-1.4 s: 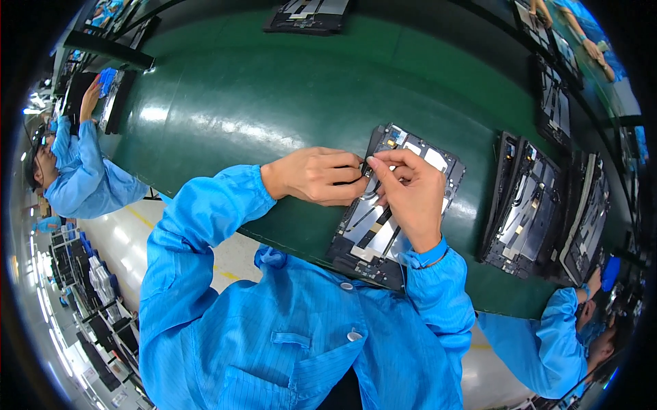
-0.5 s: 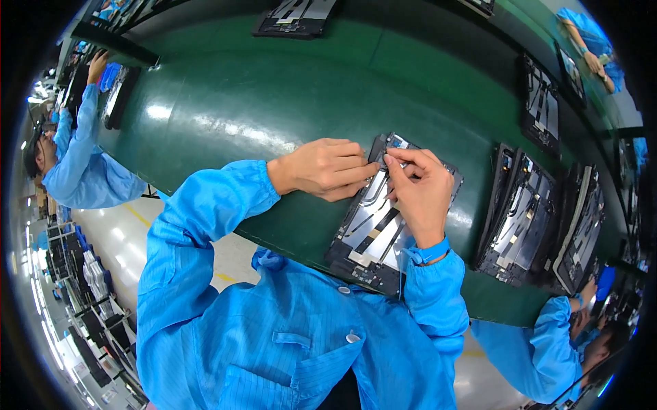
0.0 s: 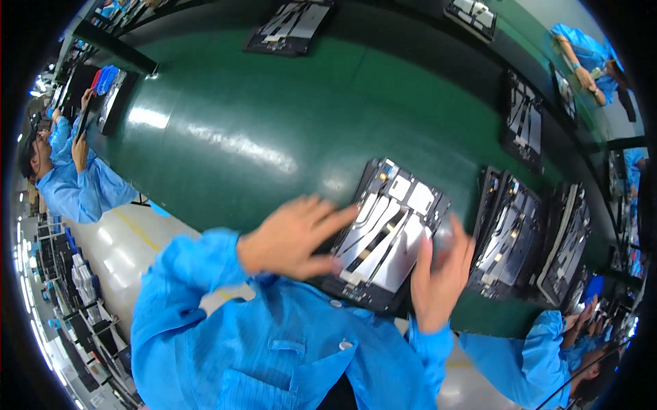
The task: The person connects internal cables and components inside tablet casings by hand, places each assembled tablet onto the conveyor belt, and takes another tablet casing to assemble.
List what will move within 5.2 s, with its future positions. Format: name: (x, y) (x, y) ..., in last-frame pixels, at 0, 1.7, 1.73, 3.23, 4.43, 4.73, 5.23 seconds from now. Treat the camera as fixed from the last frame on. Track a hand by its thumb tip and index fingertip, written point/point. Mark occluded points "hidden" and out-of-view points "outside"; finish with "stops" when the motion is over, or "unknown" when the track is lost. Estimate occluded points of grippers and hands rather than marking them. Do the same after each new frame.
open black tablet casing with ribbon cables: (388, 236) (273, 64) stops
open black tablet casing with ribbon cables: (289, 27) (361, 247) stops
left hand: (335, 263)/(358, 213) (343, 266)/(337, 240) (340, 262)/(329, 246) (347, 216)/(372, 177) (345, 218)/(373, 175) (348, 217)/(375, 175) (350, 214)/(375, 175)
right hand: (423, 239)/(443, 217) (391, 217)/(393, 189) (392, 218)/(394, 191) (396, 228)/(406, 223) (410, 222)/(415, 218) (407, 220)/(411, 217) (406, 224)/(410, 221)

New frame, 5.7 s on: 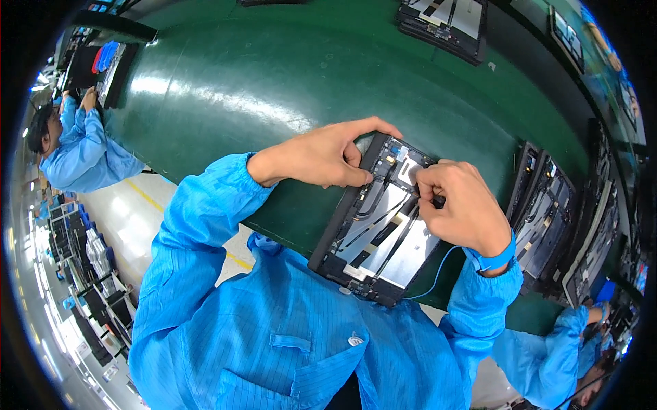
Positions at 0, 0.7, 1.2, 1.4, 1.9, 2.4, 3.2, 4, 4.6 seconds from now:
open black tablet casing with ribbon cables: (381, 219) (384, 219) (388, 219) (387, 218) (391, 219) (398, 218) stops
left hand: (366, 181)/(396, 137) (366, 190)/(375, 183) (365, 195)/(376, 183) (365, 197)/(374, 182) (362, 193)/(378, 178) (391, 257)/(408, 236) (390, 245)/(411, 224) (410, 234)/(434, 216) (407, 231)/(435, 213)
right hand: (431, 207)/(436, 203) (430, 220)/(436, 219) (424, 230)/(430, 230) (431, 232)/(439, 233) (444, 224)/(453, 230) (447, 222)/(459, 229) (446, 221)/(458, 226) (447, 222)/(455, 227) (444, 196)/(450, 193)

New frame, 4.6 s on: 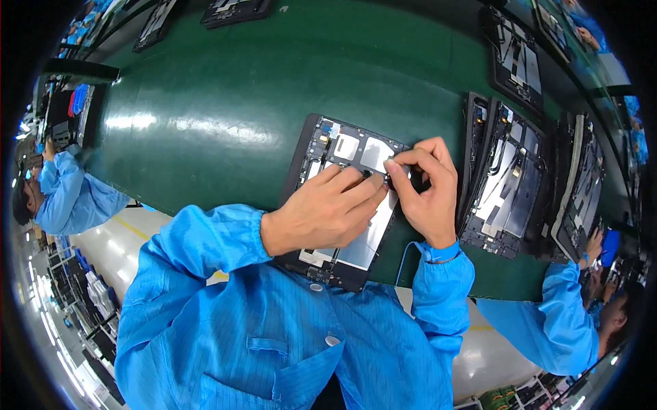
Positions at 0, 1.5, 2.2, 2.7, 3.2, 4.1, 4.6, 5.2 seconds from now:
left hand: (361, 212)/(383, 187) (355, 204)/(380, 190) (358, 209)/(382, 192) (358, 210)/(380, 192) (358, 213)/(376, 194) (347, 204)/(364, 185) (274, 238)/(285, 224) (282, 240)/(292, 225)
right hand: (390, 169)/(397, 163) (394, 191)/(404, 144) (395, 195)/(406, 145) (397, 196)/(407, 146) (397, 195)/(410, 146) (398, 188)/(414, 144) (324, 220)/(315, 208) (325, 205)/(319, 200)

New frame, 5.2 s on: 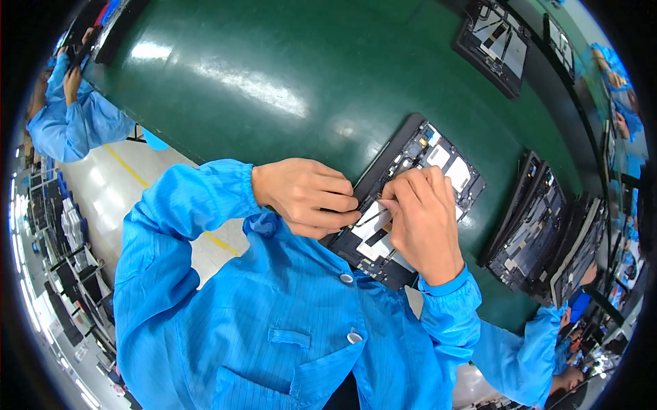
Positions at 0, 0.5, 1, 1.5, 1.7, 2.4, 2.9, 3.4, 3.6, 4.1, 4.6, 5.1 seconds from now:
open black tablet casing with ribbon cables: (404, 203) (408, 203) (412, 204) (413, 203) (413, 205) (415, 204) (413, 203) (408, 202) (412, 164) (479, 27) outside outside
left hand: (333, 225)/(352, 214) (346, 222)/(355, 209) (363, 201)/(372, 190) (363, 201)/(368, 190) (365, 198)/(372, 187) (384, 172)/(389, 163) (378, 171)/(402, 155) (347, 246)/(351, 173) (366, 231)/(373, 139) (411, 14)/outside outside outside
right hand: (392, 203)/(391, 198) (393, 199)/(392, 192) (399, 187)/(398, 179) (403, 174)/(403, 169) (403, 171)/(405, 166) (412, 155)/(424, 140) (415, 152)/(430, 131) (433, 236)/(448, 222) (447, 192)/(465, 180) (477, 78)/(491, 61) (361, 5)/outside outside

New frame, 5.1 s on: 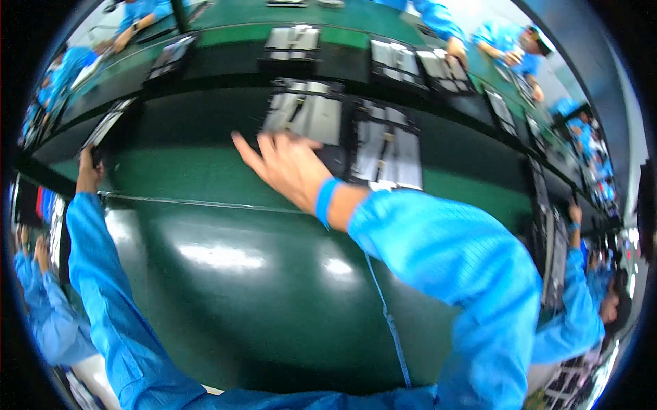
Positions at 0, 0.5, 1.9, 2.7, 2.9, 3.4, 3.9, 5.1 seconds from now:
open black tablet casing with ribbon cables: (388, 149) (423, 305) (440, 263) stops
open black tablet casing with ribbon cables: (111, 125) (155, 208) (339, 407) (332, 381) (334, 376) (333, 374) (335, 372) (340, 366)
left hand: (95, 158)/(97, 144) (124, 259)/(128, 245) (303, 350)/(310, 307) (302, 353)/(322, 302) (303, 353)/(322, 301) (306, 356)/(322, 301) (306, 357)/(320, 300) (305, 362)/(319, 309)
right hand: (280, 163)/(243, 136) (429, 356)/(414, 347) (342, 320)/(332, 312) (348, 320)/(350, 320) (354, 329)/(358, 329) (354, 330)/(360, 328) (353, 332)/(357, 332) (372, 350)/(371, 348)

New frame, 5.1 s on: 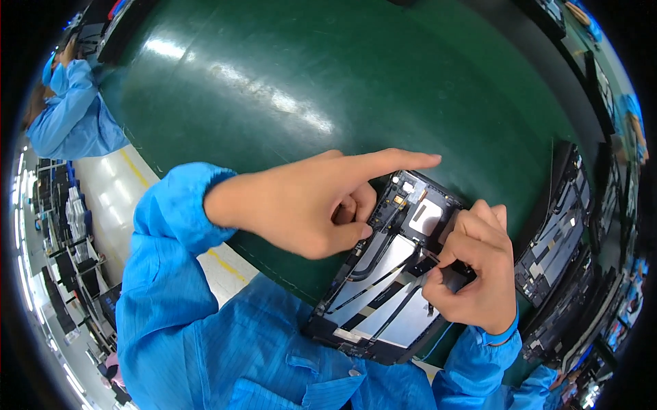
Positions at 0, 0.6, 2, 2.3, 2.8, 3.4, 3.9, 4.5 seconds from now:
open black tablet casing with ribbon cables: (390, 269) (391, 265) (408, 269) (415, 271) stops
left hand: (350, 234)/(421, 173) (362, 254)/(376, 233) (385, 285)/(413, 262) (385, 319)/(416, 300) (409, 292)/(452, 268) (407, 293)/(449, 269) (411, 294)/(448, 268) (409, 289)/(438, 271)
right hand: (442, 273)/(450, 268) (433, 290)/(439, 278) (461, 272)/(473, 280) (460, 276)/(474, 284) (458, 276)/(471, 284) (457, 276)/(469, 286) (459, 270)/(469, 276) (465, 243)/(469, 240)

